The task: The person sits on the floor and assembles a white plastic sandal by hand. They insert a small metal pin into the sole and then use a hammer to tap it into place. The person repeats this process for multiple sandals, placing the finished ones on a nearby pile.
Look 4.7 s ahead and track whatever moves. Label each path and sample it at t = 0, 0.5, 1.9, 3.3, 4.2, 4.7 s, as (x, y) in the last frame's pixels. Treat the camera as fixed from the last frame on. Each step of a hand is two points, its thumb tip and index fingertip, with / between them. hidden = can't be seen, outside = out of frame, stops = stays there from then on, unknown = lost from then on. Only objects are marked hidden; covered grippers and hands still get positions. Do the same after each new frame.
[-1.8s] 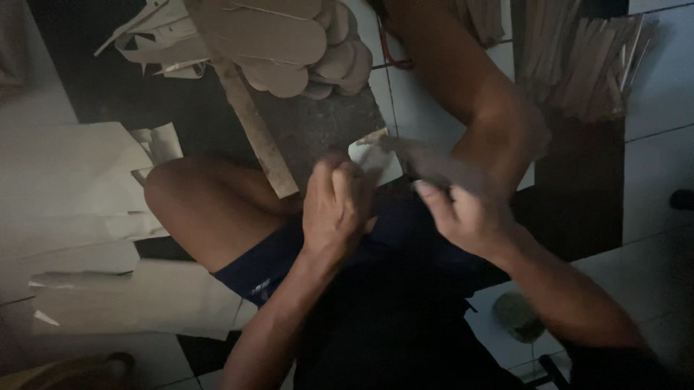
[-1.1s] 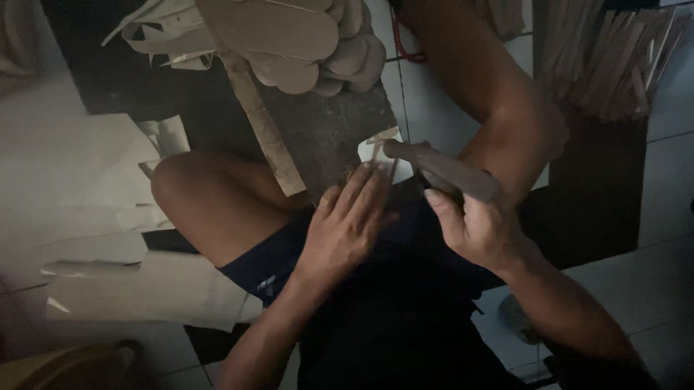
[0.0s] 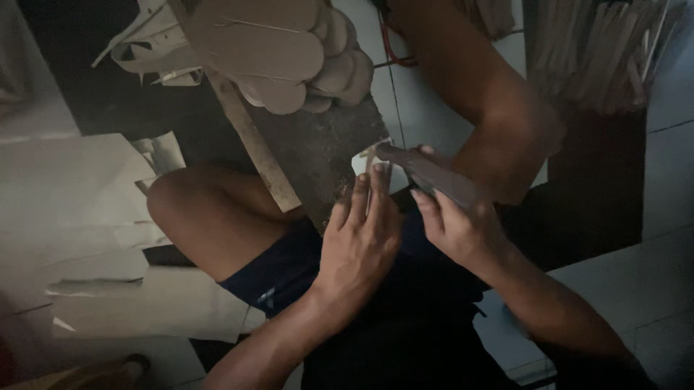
small hammer: (427, 175) (437, 184) (477, 255) stops
tan and white oval sandal piece: (378, 173) (378, 169) (610, 174) hidden hidden hidden
left hand: (392, 216)/(381, 188) (398, 218)/(381, 182) (314, 222)/(317, 202) (263, 131)/(258, 118) outside (304, 7)/outside
right hand: (419, 189)/(426, 157) (427, 198)/(434, 169) (628, 172)/(619, 169) (396, 156)/(386, 156) (447, 204)/(435, 194) (430, 218)/(419, 209)

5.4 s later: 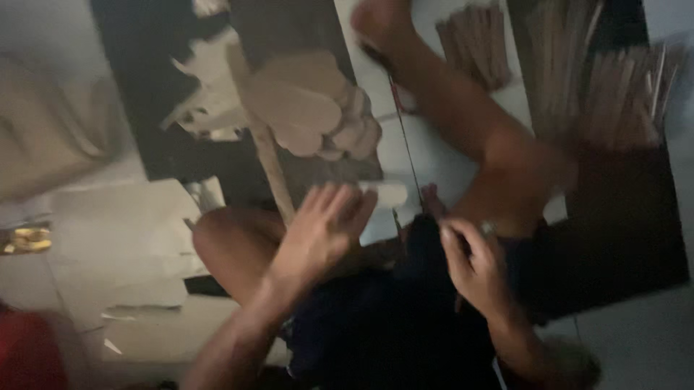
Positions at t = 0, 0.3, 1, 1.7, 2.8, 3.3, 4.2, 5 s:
tan and white oval sandal piece: (377, 195) (378, 210) (381, 230) (391, 224) (396, 243) (400, 245) (401, 250) (403, 257)
left hand: (348, 228)/(368, 192) (356, 243)/(366, 214) (353, 239)/(367, 224) (365, 237)/(382, 221) (367, 231)/(377, 223) (374, 235)/(374, 222) (371, 234)/(373, 228) (375, 232)/(371, 222)
right hand: (443, 231)/(439, 220) (389, 222)/(379, 199) (387, 225)/(383, 219) (395, 207)/(396, 210) (391, 228)/(396, 231) (395, 229)/(401, 231) (391, 230)/(399, 233) (401, 238)/(403, 238)

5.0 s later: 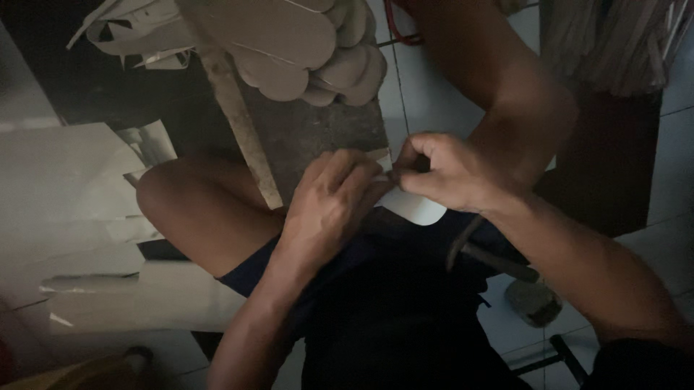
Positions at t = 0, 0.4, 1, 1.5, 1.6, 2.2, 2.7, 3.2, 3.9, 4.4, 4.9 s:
tan and white oval sandal piece: (403, 202) (402, 201) (399, 203) (396, 206) (395, 208) (394, 208) (389, 211) (386, 211) (381, 214) (376, 215) (372, 216)
left hand: (384, 182)/(380, 170) (383, 185)/(380, 178) (380, 185)/(382, 178) (380, 187)/(384, 182) (379, 188)/(383, 179) (381, 189)/(377, 180) (384, 189)/(377, 179) (380, 190)/(373, 181) stops
right hand: (403, 180)/(404, 180) (398, 177)/(402, 178) (400, 180)/(399, 176) (394, 181)/(397, 177) (403, 184)/(404, 178) (397, 180)/(400, 178) (390, 181)/(394, 178) stops

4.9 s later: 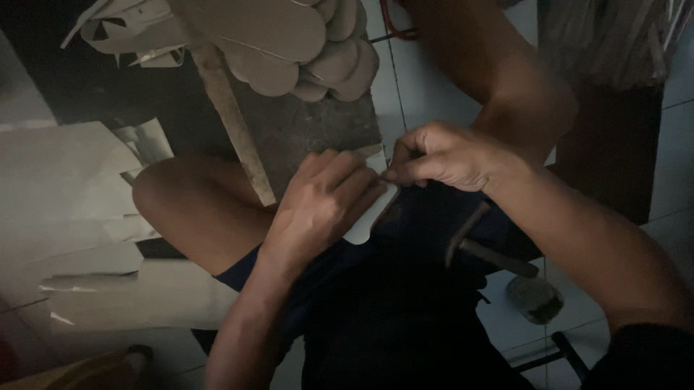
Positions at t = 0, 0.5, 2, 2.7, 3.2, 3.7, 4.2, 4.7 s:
tan and white oval sandal piece: (372, 212) (371, 210) (379, 200) (379, 196) (386, 181) (396, 181) (390, 191) (387, 194)
left hand: (380, 185)/(374, 181) (383, 190)/(374, 182) (367, 202)/(376, 195) (368, 193)/(388, 167) (371, 196)/(392, 173) (381, 189)/(396, 171) (376, 192)/(371, 175) (374, 189)/(370, 176)
right hand: (389, 175)/(399, 179) (389, 180)/(394, 180) (388, 182)/(401, 179) (386, 155)/(387, 166) (401, 143)/(402, 156) (409, 138)/(404, 146) (389, 182)/(393, 180) (391, 183)/(393, 181)

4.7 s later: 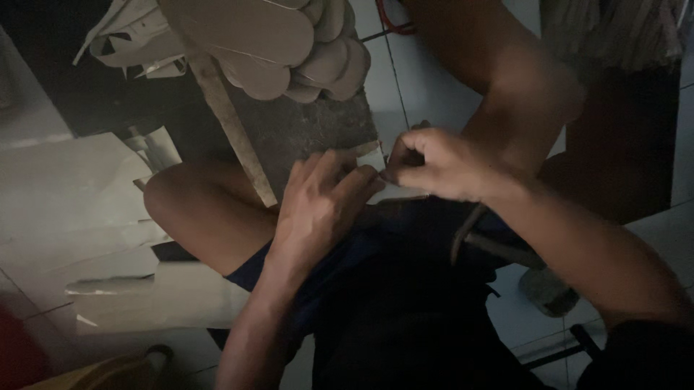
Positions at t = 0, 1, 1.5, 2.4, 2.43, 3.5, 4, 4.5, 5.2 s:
tan and white oval sandal piece: (390, 190) (390, 193) (392, 196) (397, 194) (397, 194) (395, 197) (396, 202) (397, 206) (386, 209)

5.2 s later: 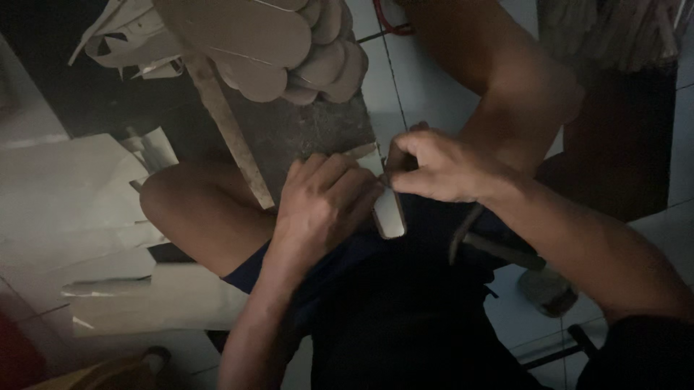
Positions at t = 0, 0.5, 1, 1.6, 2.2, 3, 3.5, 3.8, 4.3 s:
tan and white oval sandal piece: (387, 208) (386, 210) (381, 210) (379, 211) (375, 212) (372, 212) (371, 210) (371, 209) (375, 202)

